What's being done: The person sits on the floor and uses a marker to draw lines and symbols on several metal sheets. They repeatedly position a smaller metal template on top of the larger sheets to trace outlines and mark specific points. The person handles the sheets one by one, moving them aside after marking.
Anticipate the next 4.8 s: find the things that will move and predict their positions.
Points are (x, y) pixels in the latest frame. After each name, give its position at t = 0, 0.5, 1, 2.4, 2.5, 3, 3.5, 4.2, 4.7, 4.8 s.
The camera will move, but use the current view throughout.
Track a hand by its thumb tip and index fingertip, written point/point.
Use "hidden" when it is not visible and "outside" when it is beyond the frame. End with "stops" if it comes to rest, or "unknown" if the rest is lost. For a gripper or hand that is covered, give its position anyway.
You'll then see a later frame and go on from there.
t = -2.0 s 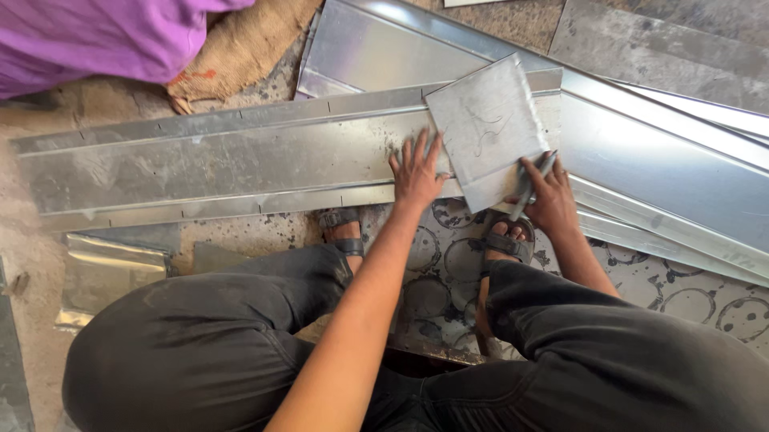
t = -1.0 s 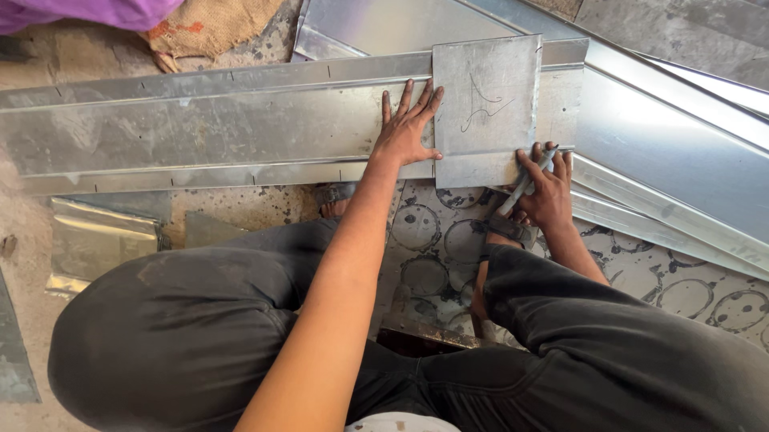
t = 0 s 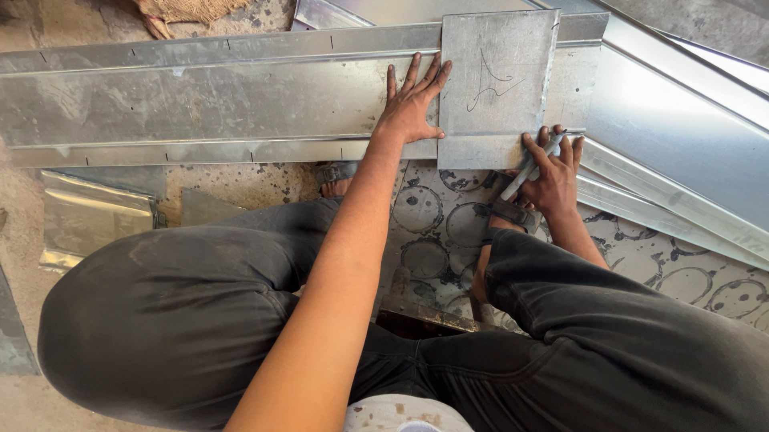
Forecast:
small square metal template: (495, 90) (494, 92) (494, 94) (496, 92) (499, 90) (470, 77) (477, 81) (476, 82) (477, 78) (477, 75)
grey marker pen: (531, 167) (530, 169) (529, 170) (530, 169) (533, 169) (563, 113) (582, 49) (585, 38) (589, 125) (572, 153)
left hand: (442, 144)/(450, 64) (441, 145)/(449, 66) (442, 147)/(449, 67) (442, 144)/(450, 66) (446, 142)/(456, 62) (441, 125)/(489, 83) (449, 112)/(496, 85) (448, 110)/(497, 87) stops
right hand: (505, 175)/(524, 137) (504, 175)/(522, 137) (505, 176)/(523, 140) (505, 177)/(524, 140) (509, 174)/(527, 138) (555, 95)/(558, 82) (567, 29)/(569, 34) (569, 18)/(569, 25) (567, 106)/(566, 113) (554, 135)/(553, 140)

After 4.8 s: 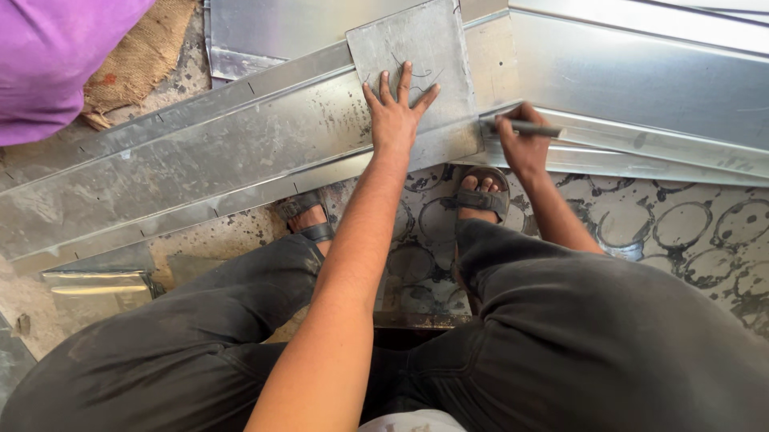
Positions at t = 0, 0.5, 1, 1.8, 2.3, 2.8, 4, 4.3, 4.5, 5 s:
small square metal template: (413, 84) (414, 85) (415, 75) (434, 87) (432, 92) (437, 96) (601, 200) (653, 233) stops
grey marker pen: (524, 127) (521, 133) (503, 144) (464, 176) (455, 154) (454, 160) (531, 135) (452, 132) (464, 132) (586, 121)
long metal sheet with tick marks: (258, 142) (258, 142) (258, 142) (242, 142) (223, 157) (233, 152) (226, 147) (261, 133) (272, 147) (360, 123)
left hand: (400, 118)/(437, 83) (398, 116)/(438, 82) (389, 112)/(431, 81) (269, 158)/(231, 174) (400, 155)/(377, 128) (331, 143)/(318, 145) (252, 165)/(255, 178) (275, 159)/(273, 172) (276, 158)/(271, 170) (326, 126)/(290, 134)
right hand: (502, 116)/(503, 121) (500, 122)/(503, 129) (480, 125)/(484, 109) (457, 162)/(451, 147) (453, 174)/(430, 146) (453, 158)/(434, 139) (498, 162)/(505, 125) (448, 133)/(436, 115) (464, 128)/(459, 120) (577, 121)/(585, 113)

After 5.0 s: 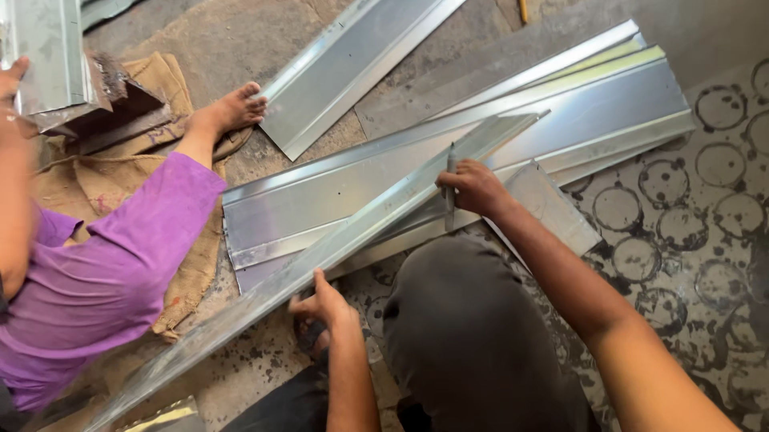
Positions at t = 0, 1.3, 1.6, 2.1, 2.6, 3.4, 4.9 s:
grey marker pen: (451, 188) (571, 201) (563, 197) (557, 193) (553, 197) (495, 219) (463, 238)
long metal sheet with tick marks: (324, 258) (367, 250) (366, 250) (373, 244) (378, 245) (361, 247) (340, 255)
left hand: (315, 274)/(297, 292) (244, 108)/(272, 109) (246, 114)/(272, 114) (237, 111)/(278, 113) (271, 142)/(290, 123) (355, 284)/(360, 264) (348, 280)/(357, 259)
right hand: (448, 191)/(445, 186) (569, 180)/(555, 179) (555, 171)/(548, 172) (552, 169)/(543, 170) (544, 172)/(532, 172) (475, 204)/(473, 206) (439, 230)/(445, 225)

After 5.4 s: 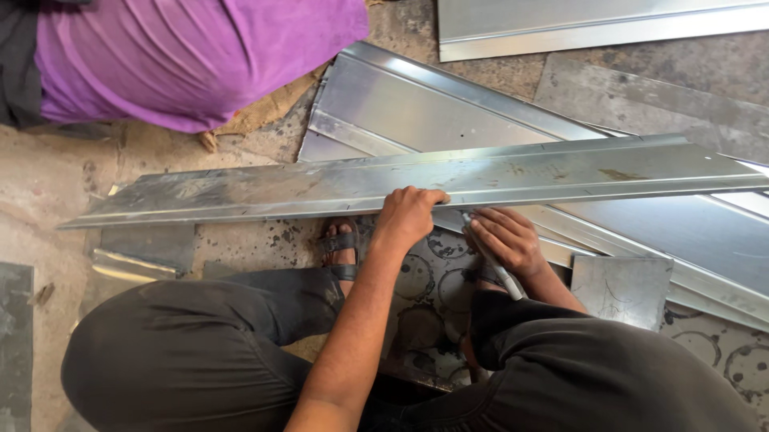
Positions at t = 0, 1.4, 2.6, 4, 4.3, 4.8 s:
grey marker pen: (494, 259) (593, 224) (539, 262) (540, 264) (534, 230) (560, 253)
long metal sheet with tick marks: (415, 182) (463, 180) (552, 185) (577, 183) (568, 174) (589, 173)
left hand: (420, 210)/(448, 198) (493, 199)/(528, 184) (447, 219)/(468, 204) (481, 208)/(498, 177) (463, 204)/(498, 169) (422, 201)/(445, 195)
right hand: (468, 229)/(474, 222) (589, 192)/(591, 192) (523, 244)/(525, 229) (525, 251)/(518, 250) (534, 213)/(526, 209) (540, 245)/(551, 233)

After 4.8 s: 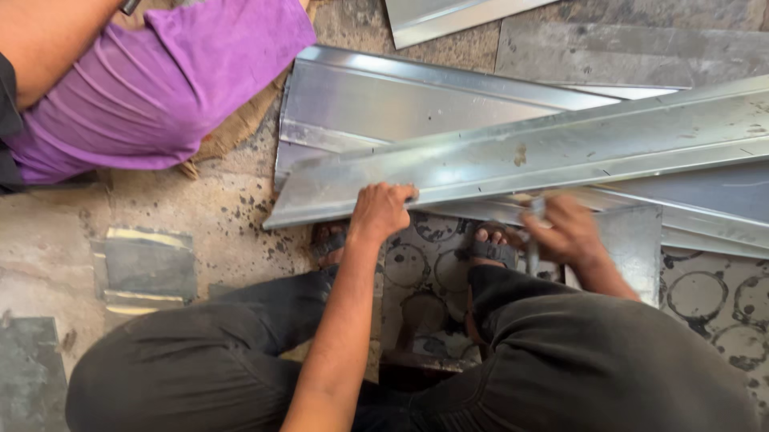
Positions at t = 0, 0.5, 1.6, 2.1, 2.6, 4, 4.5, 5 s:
grey marker pen: (533, 235) (493, 236) (499, 254) (571, 186) (494, 217) (426, 251) (473, 237) (680, 196)
long metal sheet with tick marks: (553, 151) (546, 155) (544, 152) (543, 149) (536, 147) (543, 169) (541, 134) (594, 135)
left hand: (394, 202)/(416, 192) (395, 202)/(418, 189) (401, 203)/(419, 188) (376, 212)/(383, 161) (352, 195)/(357, 180) (356, 215)/(359, 212) (352, 166)/(357, 158) (354, 171)/(362, 168)
right hand: (514, 229)/(521, 217) (478, 234)/(474, 212) (490, 232)/(473, 234) (576, 154)/(567, 159) (479, 199)/(490, 190) (430, 246)/(407, 228) (461, 231)/(456, 211) (674, 166)/(677, 164)

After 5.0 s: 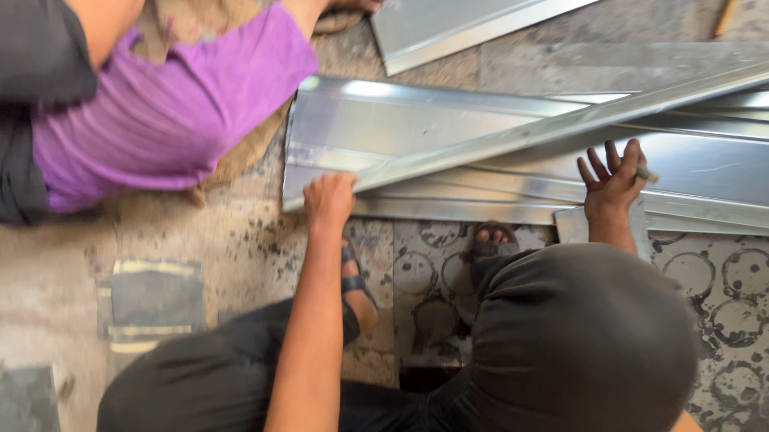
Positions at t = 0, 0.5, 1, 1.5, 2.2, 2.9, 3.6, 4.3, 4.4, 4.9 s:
grey marker pen: (643, 173) (630, 173) (623, 91) (547, 205) (535, 216) (534, 225) (531, 222) (528, 223) (527, 224) (515, 211)
long metal sheet with tick marks: (559, 127) (605, 139) (556, 81) (548, 83) (546, 93) (574, 61) (503, 36) (497, 35) (487, 32) (454, 34)
left hand: (347, 186)/(353, 182) (351, 230)/(347, 198) (350, 229)/(353, 213) (363, 228)/(366, 207) (374, 250)/(371, 215) (444, 180)/(449, 155) (442, 94)/(451, 69) (438, 93)/(451, 66) (423, 84)/(443, 44) (311, 132)/(301, 117)
right hand: (633, 147)/(635, 146) (610, 160)/(627, 161) (601, 82)/(612, 83) (536, 191)/(553, 179) (524, 203)/(540, 186) (526, 213)/(539, 197) (517, 209)/(527, 196) (514, 212)/(520, 197) (513, 212)/(520, 195) (507, 211)/(512, 188)

